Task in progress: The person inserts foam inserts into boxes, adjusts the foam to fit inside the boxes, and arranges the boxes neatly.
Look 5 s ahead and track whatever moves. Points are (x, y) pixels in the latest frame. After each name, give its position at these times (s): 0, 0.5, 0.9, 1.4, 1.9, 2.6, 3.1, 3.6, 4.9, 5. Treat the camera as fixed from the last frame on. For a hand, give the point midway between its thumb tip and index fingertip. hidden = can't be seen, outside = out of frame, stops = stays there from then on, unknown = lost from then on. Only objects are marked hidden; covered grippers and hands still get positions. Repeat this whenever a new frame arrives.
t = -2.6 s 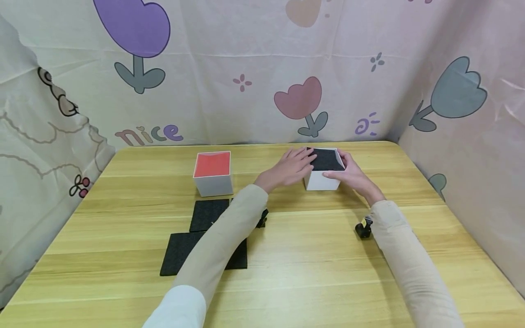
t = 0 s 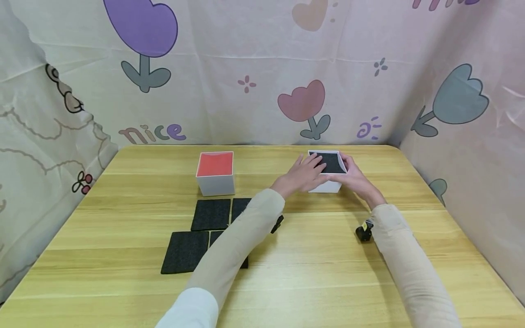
black foam square: (186, 251) (186, 251) (186, 251) (186, 251) (186, 251) (174, 253) (183, 234) (204, 214) (290, 147) (296, 147)
left hand: (325, 170) (303, 186) (250, 208) (185, 227) (175, 255) (170, 252) (179, 234) (198, 213) (283, 148) (288, 148)

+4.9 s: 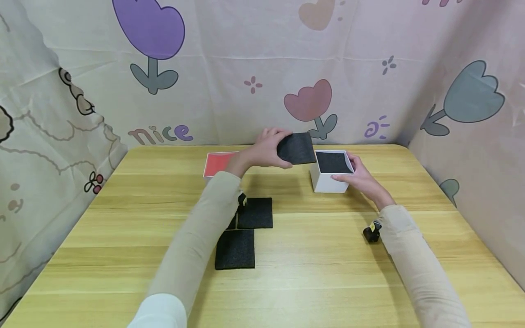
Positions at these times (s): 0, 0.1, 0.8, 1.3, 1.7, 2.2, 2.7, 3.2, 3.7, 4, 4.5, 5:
black foam square: (296, 149) (302, 148) (329, 158) (334, 160) (336, 161) (335, 162) (335, 161) (334, 159) (333, 159) (338, 162) stops
left hand: (289, 148) (294, 148) (320, 158) (326, 161) (327, 162) (326, 161) (325, 161) (346, 173) (346, 179) (337, 166) (327, 164) (326, 165)

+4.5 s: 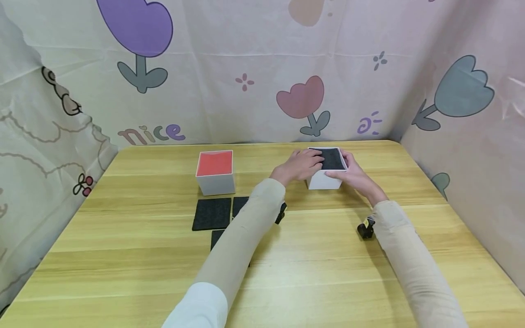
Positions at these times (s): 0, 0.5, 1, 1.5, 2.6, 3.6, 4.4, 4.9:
black foam square: (212, 213) (212, 213) (212, 213) (212, 213) (212, 213) (205, 215) (207, 207) (229, 193)
left hand: (320, 161) (319, 162) (315, 165) (285, 163) (198, 217) (192, 217) (193, 211) (213, 194)

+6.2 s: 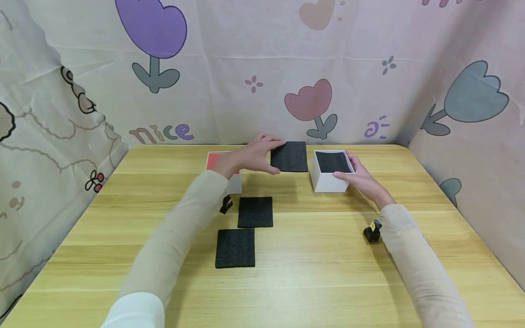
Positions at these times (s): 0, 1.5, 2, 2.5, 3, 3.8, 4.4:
black foam square: (289, 157) (330, 158) (337, 161) stops
left hand: (278, 156) (320, 158) (326, 160) (326, 161) (325, 160) (349, 181) (352, 177)

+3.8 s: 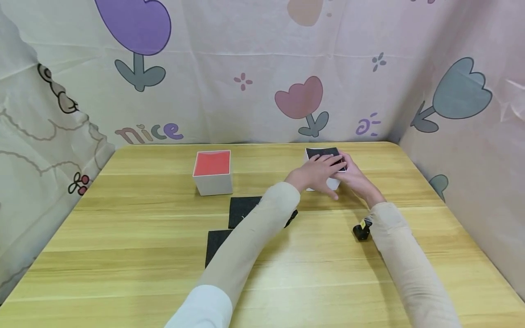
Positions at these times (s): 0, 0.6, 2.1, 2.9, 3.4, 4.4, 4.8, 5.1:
black foam square: (217, 242) (217, 242) (217, 242) (217, 242) (217, 242) (215, 255) (215, 258) (216, 244)
left hand: (340, 180) (342, 175) (315, 160) (278, 177) (226, 218) (209, 253) (209, 255) (210, 243)

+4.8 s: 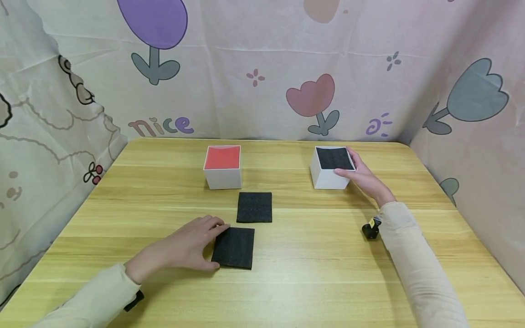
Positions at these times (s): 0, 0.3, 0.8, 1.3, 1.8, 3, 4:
black foam square: (233, 248) (235, 234) (248, 206) (280, 178) (304, 160) (338, 156) (338, 157)
left hand: (219, 247) (219, 236) (230, 210) (262, 181) (288, 162) (322, 156) (322, 155)

